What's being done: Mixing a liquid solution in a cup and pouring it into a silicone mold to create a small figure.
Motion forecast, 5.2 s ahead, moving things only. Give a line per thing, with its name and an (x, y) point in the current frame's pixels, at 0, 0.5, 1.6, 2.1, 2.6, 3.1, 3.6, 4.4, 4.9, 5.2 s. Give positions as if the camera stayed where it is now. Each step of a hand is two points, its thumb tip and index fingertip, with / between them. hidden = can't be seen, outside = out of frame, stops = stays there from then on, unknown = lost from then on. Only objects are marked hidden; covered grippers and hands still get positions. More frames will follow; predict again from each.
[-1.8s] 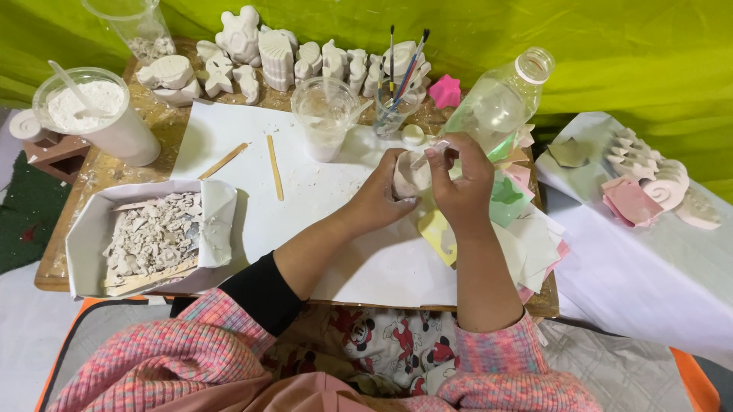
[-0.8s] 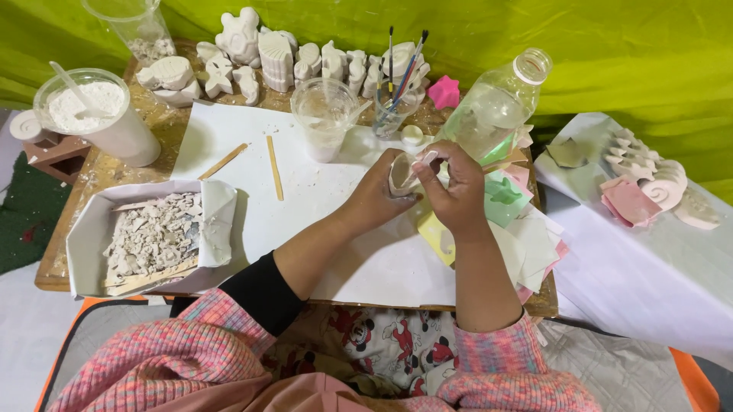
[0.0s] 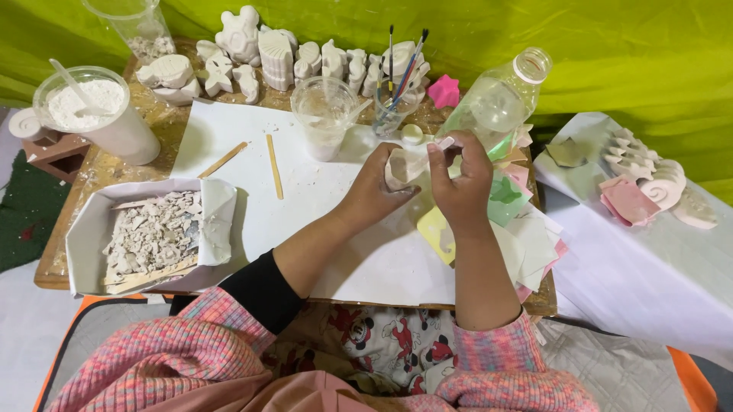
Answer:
small plastic mixing cup: (403, 169) (400, 169) (403, 173) (401, 171) (400, 168) (398, 167) (399, 167) (399, 169) (398, 160) (399, 155)
white stirring stick: (433, 151) (422, 163) (423, 167) (416, 169) (414, 167) (414, 166) (414, 166) (411, 165) (417, 139) (412, 128)
left hand: (421, 188)/(408, 157) (418, 186)/(405, 151) (421, 188)/(408, 161) (422, 187)/(406, 157) (418, 184)/(405, 155) (417, 183)/(404, 154) (418, 185)/(406, 155) (420, 188)/(410, 159) (416, 182)/(403, 143) (413, 176)/(399, 135)
right hand: (433, 145)/(440, 145) (416, 157)/(424, 155) (417, 162)/(426, 161) (411, 165)/(422, 164) (410, 163)/(419, 158) (406, 164)/(416, 161) (411, 162)/(420, 160) (408, 163)/(418, 161) (456, 134)/(504, 118) (457, 129)/(546, 111)

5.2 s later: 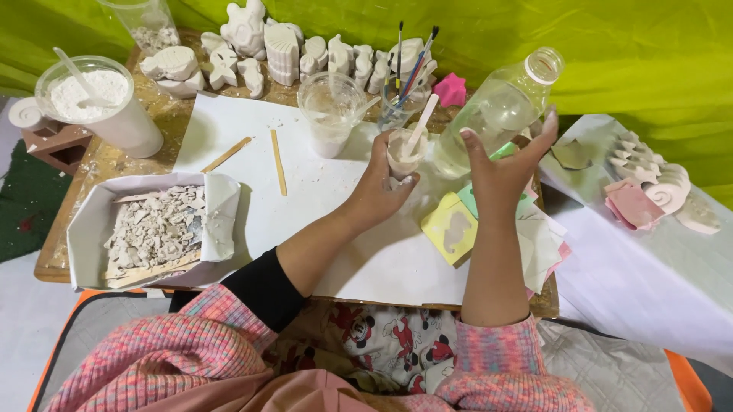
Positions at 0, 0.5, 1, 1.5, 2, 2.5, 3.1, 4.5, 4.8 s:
clear plastic water bottle: (496, 111) (493, 115) (470, 118) (474, 123) (481, 125) (486, 126) (488, 125) (490, 119) (493, 117)
right hand: (465, 127)/(556, 111) (454, 134)/(528, 105) (439, 140)/(503, 110) (458, 126)/(504, 111) (469, 124)/(501, 113) (474, 122)/(501, 112) (471, 122)/(499, 112) (459, 138)/(518, 108) (457, 133)/(523, 108)

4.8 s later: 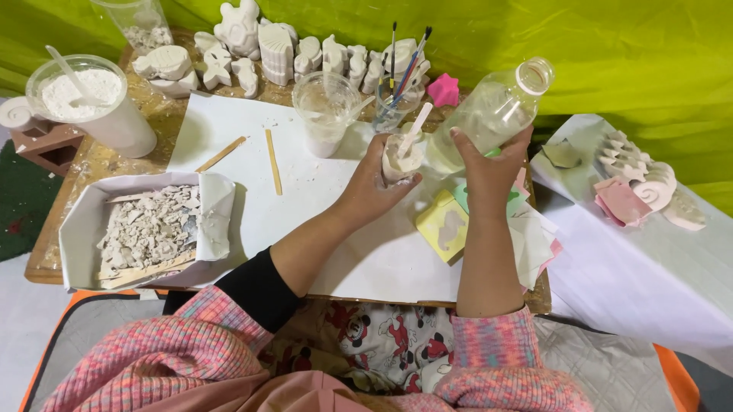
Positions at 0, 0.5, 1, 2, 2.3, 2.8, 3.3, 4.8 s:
small plastic mixing cup: (402, 158) (408, 163) (415, 173) (410, 173) (410, 173) (411, 182) (405, 177) (404, 187)
white stirring stick: (415, 129) (423, 137) (434, 157) (430, 162) (427, 160) (426, 163) (419, 162) (409, 166)
left hand: (428, 175)/(408, 142) (427, 179)/(413, 150) (427, 194)/(420, 164) (421, 193)/(413, 166) (421, 193)/(413, 166) (424, 201)/(417, 171) (410, 201)/(407, 161) (367, 124)/(283, 98)
right hand: (452, 133)/(516, 109) (491, 125)/(552, 123) (429, 148)/(430, 160) (423, 155)/(425, 163) (420, 151)/(421, 158) (417, 154)/(419, 164) (413, 156)/(413, 161) (423, 148)/(433, 126)

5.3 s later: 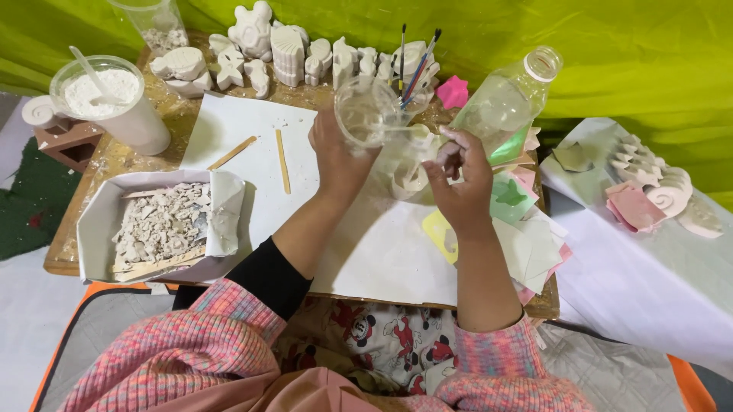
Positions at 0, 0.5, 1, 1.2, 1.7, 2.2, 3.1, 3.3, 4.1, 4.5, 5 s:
clear plastic cup with a little powder: (364, 114) (390, 138) (391, 143) (391, 143) (391, 141) (392, 136) (392, 133) (391, 131) (397, 137) (384, 129) (373, 123)
clear plastic spoon: (397, 129) (408, 169) (411, 170) (409, 169) (414, 158) (412, 161) (422, 143) (421, 144) (437, 143) (449, 145) (458, 161)
left hand: (383, 136)/(339, 96) (408, 155)/(384, 115) (415, 161)/(393, 123) (416, 160)/(391, 123) (414, 157)/(393, 119) (402, 150)/(394, 110) (394, 153)/(385, 104) (397, 151)/(375, 104) (408, 161)/(384, 112) (392, 153)/(362, 107) (380, 145)/(346, 103)
right hand: (423, 159)/(443, 131) (406, 172)/(401, 164) (416, 176)/(402, 161) (414, 175)/(401, 163) (422, 167)/(406, 151) (419, 164)/(403, 158) (460, 143)/(447, 137) (468, 142)/(455, 133) (484, 141)/(473, 132) (505, 141)/(497, 133) (512, 145)/(502, 136)

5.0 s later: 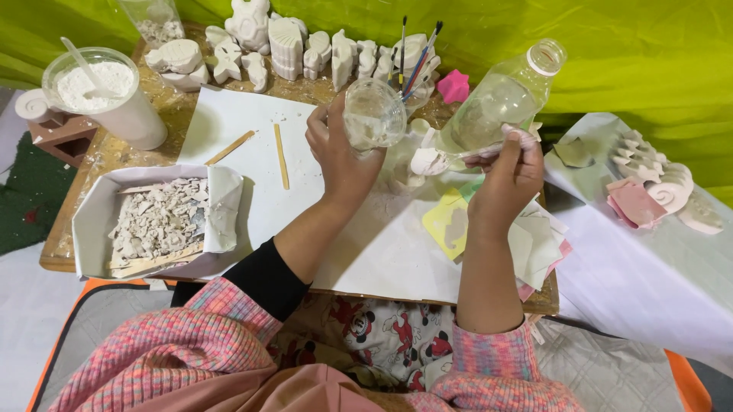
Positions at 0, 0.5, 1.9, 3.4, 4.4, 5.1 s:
clear plastic cup with a little powder: (372, 117) (376, 118) (398, 140) (392, 133) (392, 130) (373, 115)
clear plastic spoon: (458, 156) (441, 159) (410, 160) (419, 139) (427, 140) (462, 145)
left hand: (379, 140)/(345, 96) (385, 141)/(349, 97) (410, 154)/(399, 118) (379, 144)/(394, 104) (377, 153)/(386, 100) (379, 136)/(345, 94)
right hand: (514, 139)/(504, 130) (464, 145)/(456, 136) (416, 169)/(405, 161) (459, 141)/(447, 139) (471, 138)/(460, 136) (528, 142)/(517, 138)

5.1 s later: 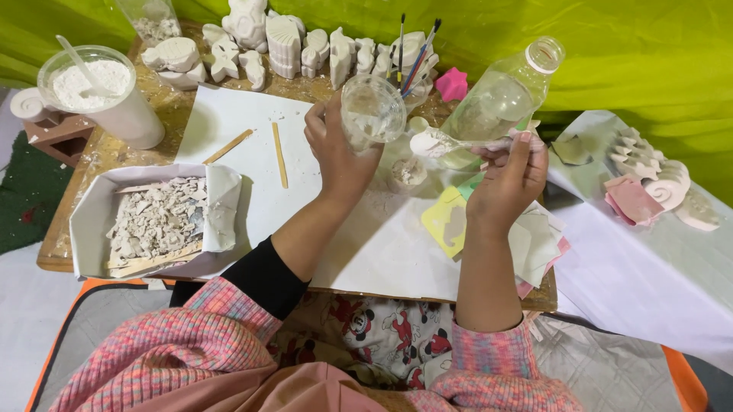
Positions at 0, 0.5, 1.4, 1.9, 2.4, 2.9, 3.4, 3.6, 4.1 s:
clear plastic cup with a little powder: (371, 113) (370, 113) (371, 111) (400, 136) (405, 148) (404, 144) (391, 126) stops
clear plastic spoon: (460, 143) (440, 157) (442, 164) (458, 171) (413, 175) (418, 168) (417, 144) (415, 142) (428, 136)
left hand: (378, 135)/(343, 93) (378, 136)/(342, 95) (384, 132)/(345, 92) (400, 152)/(394, 109) (425, 167)/(407, 122) (411, 155)/(402, 115) (373, 146)/(378, 89) (370, 146)/(373, 88) (378, 147)/(372, 90)
right hand: (526, 140)/(515, 137) (456, 152)/(454, 148) (466, 175)/(461, 167) (480, 179)/(477, 170) (413, 181)/(404, 178) (426, 174)/(419, 167) (454, 139)/(449, 143) (460, 135)/(456, 139) (483, 132)/(478, 136)

